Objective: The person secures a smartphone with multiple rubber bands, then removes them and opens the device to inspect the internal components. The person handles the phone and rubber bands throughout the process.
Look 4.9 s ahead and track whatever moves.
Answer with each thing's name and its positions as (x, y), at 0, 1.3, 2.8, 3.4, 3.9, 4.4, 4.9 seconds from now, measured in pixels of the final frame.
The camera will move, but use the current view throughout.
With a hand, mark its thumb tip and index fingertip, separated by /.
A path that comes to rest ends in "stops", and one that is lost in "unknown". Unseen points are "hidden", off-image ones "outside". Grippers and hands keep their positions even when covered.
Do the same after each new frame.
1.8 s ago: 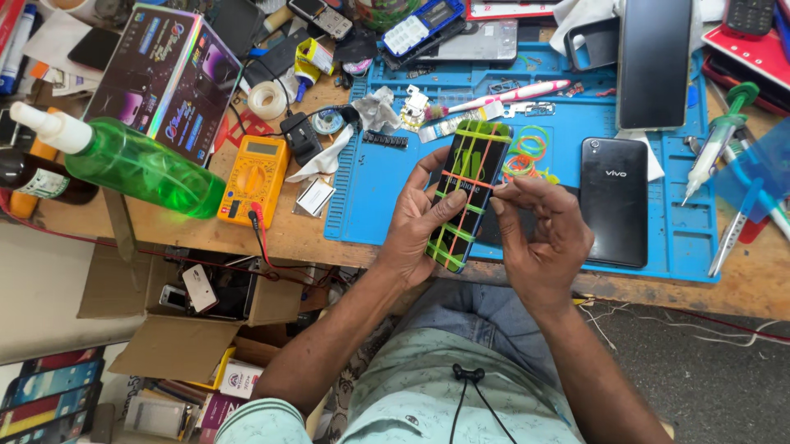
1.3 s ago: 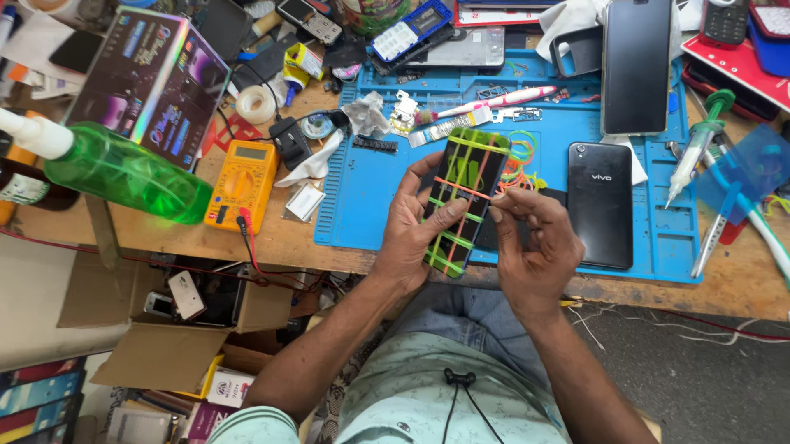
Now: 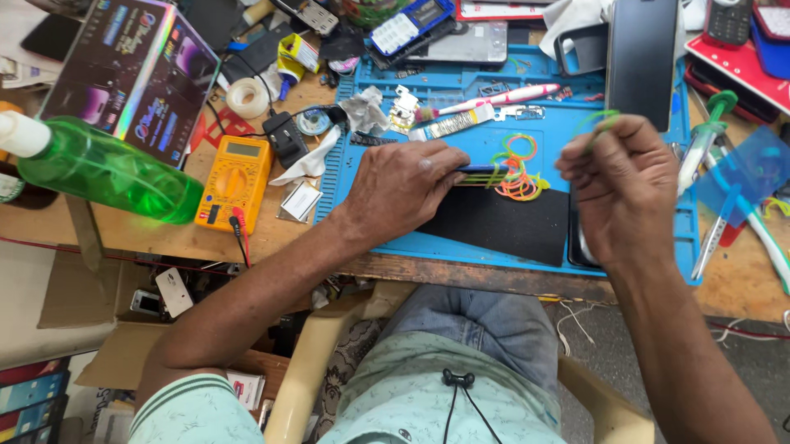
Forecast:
smartphone wrapped in rubber bands: (469, 175) (469, 173) (447, 165) (450, 171) (452, 174) (452, 177) (455, 171)
green rubber band: (596, 122) (504, 152) (500, 179) hidden hidden hidden hidden
left hand: (457, 176)/(457, 164) (462, 172)/(469, 144) (449, 143)/(458, 117) (449, 151)/(443, 128) (458, 163)/(456, 135) (465, 166)/(462, 128) (466, 174)/(456, 154)
right hand: (614, 137)/(610, 144) (504, 167)/(499, 141) (514, 202)/(501, 197) (485, 186)/(488, 195) (488, 192)/(487, 182) (489, 196)/(486, 183) (501, 206)/(498, 201)

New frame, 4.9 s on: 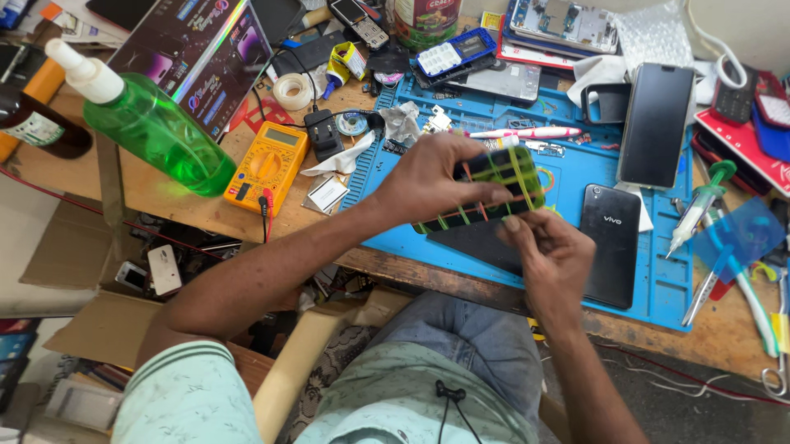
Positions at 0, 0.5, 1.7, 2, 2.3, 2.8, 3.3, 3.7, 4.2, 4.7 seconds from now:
smartphone wrapped in rubber bands: (478, 189) (401, 132) (475, 199) (459, 192) (438, 175) (456, 187) (501, 235) (457, 197) (459, 193) (480, 247)
green rubber band: hidden (547, 240) (507, 235) (510, 246) (496, 249) (533, 263) (517, 254) (502, 246) (515, 253) hidden
left hand: (492, 191)/(483, 173) (413, 119)/(421, 112) (496, 213)/(480, 183) (489, 207)/(473, 184) (464, 186)/(458, 169) (462, 180)/(465, 147) (481, 249)/(477, 220) (485, 216)/(485, 190) (468, 197)/(472, 178) (471, 237)/(464, 225)
right hand: (514, 229)/(511, 224) (716, 377)/(682, 308) (515, 309)/(509, 241) (520, 313)/(519, 274) (510, 339)/(520, 313) (698, 369)/(614, 338) (501, 331)/(504, 252) (511, 302)/(514, 280) (625, 336)/(575, 323) (556, 290)/(505, 248)

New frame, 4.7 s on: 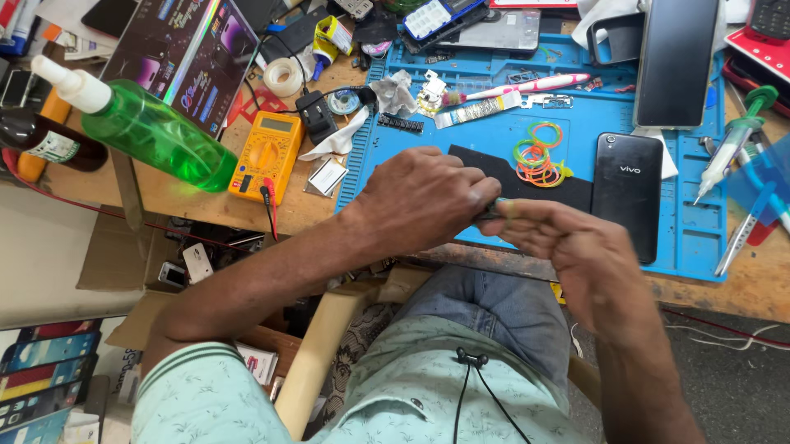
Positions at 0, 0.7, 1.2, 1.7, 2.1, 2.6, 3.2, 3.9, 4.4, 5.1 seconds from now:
smartphone wrapped in rubber bands: (484, 210) (486, 183) (501, 186) (507, 186) (511, 177) (512, 173) (510, 169) (489, 171) (489, 193) (500, 141)
left hand: (474, 201)/(466, 189) (494, 166)/(505, 157) (507, 175)/(514, 162) (509, 171)/(514, 150) (507, 178)/(486, 140) (508, 186)/(488, 152) (483, 192)/(495, 157) (496, 173)/(498, 128) (485, 164)/(484, 120) (486, 144)/(493, 117)
right hand: (557, 244)/(507, 208) (536, 186)/(559, 181) (551, 182)/(573, 173) (559, 179)/(590, 157) (564, 173)/(586, 134) (545, 172)/(561, 139) (517, 173)/(525, 142) (545, 162)/(556, 129) (560, 158)/(562, 140) (545, 198)/(539, 169)

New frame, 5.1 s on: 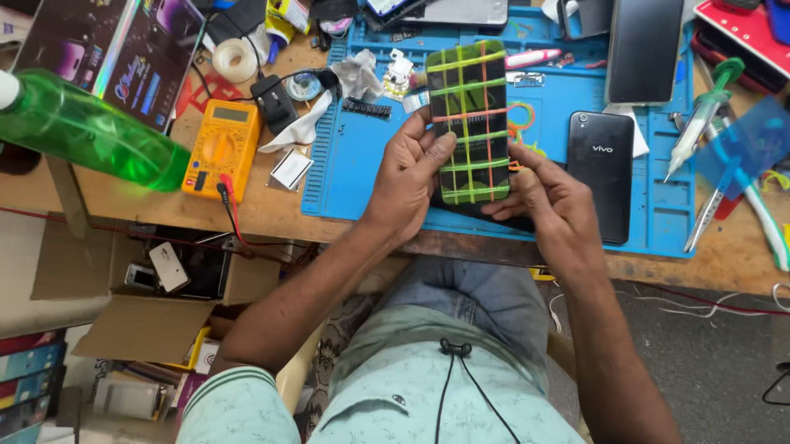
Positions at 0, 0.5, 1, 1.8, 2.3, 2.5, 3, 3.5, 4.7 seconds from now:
smartphone wrapped in rubber bands: (470, 123) (468, 135) (494, 125) (446, 131) (452, 136) (445, 130) (460, 139) (471, 142) outside
left hand: (455, 127)/(462, 98) (442, 148)/(440, 104) unknown
right hand: (518, 182)/(512, 151) (629, 207)/(685, 165) (475, 227)/(475, 210) (488, 219)/(480, 211) (499, 207)/(502, 197) (520, 200)/(535, 182) (516, 212)/(527, 204) (494, 209)/(497, 185) outside

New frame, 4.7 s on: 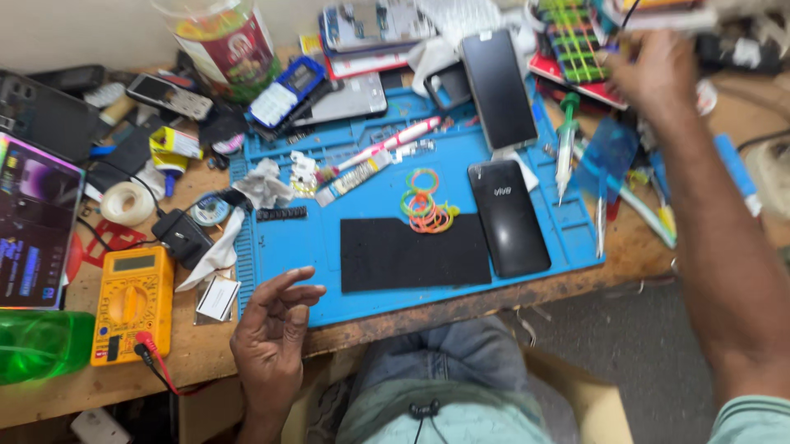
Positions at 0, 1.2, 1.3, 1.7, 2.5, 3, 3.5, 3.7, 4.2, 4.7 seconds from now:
smartphone wrapped in rubber bands: (573, 41) (630, 61) stops
black Vivo smartphone with loose screen: (509, 217) (548, 197) (538, 196) (521, 187) (595, 219) (591, 220) (559, 220) (554, 216) (565, 216) (555, 213)
left hand: (309, 306)/(299, 275) (477, 266)/(465, 201) (503, 236)/(463, 172) (531, 204)/(498, 131) (524, 260)/(518, 151) (517, 262)/(517, 163) (476, 226)/(461, 134) (464, 216)/(453, 150) (481, 242)/(477, 158) (505, 262)/(501, 172)
right hand: (581, 44)/(591, 37) (576, 204)/(565, 200) (569, 211)/(563, 201) (516, 232)/(523, 185) (517, 252)/(584, 168) (510, 248)/(581, 166) (494, 243)/(570, 171) (490, 240)/(565, 168) (497, 244)/(559, 168) (502, 250)/(544, 167)

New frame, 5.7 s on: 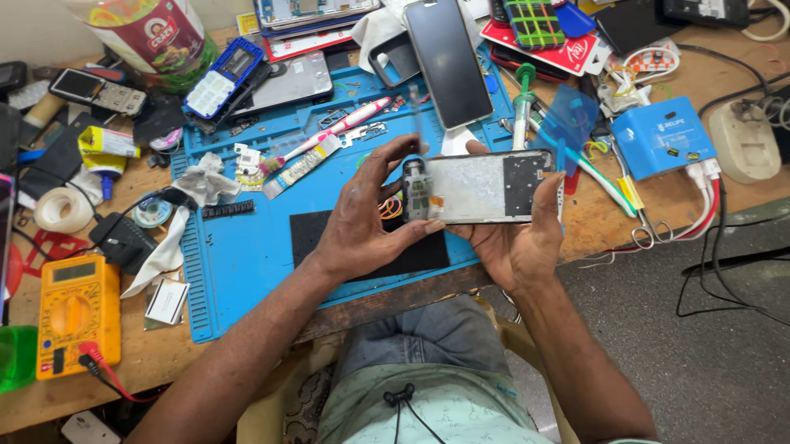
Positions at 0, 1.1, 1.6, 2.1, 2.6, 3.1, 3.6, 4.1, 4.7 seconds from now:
black Vivo smartphone with loose screen: (481, 187) (440, 186) (428, 186) (441, 185) (448, 188) (446, 187) (447, 187) (448, 192) (453, 197)
left hand: (442, 230)/(418, 138) (427, 227)/(410, 149) stops
right hand: (566, 175)/(471, 149) (452, 252)/(464, 195) (441, 252)/(450, 192) (472, 248)/(494, 181) (458, 263)/(477, 208) (453, 269)/(476, 206) (466, 282)/(488, 220) (406, 356)/(415, 345) (409, 351)/(414, 342)

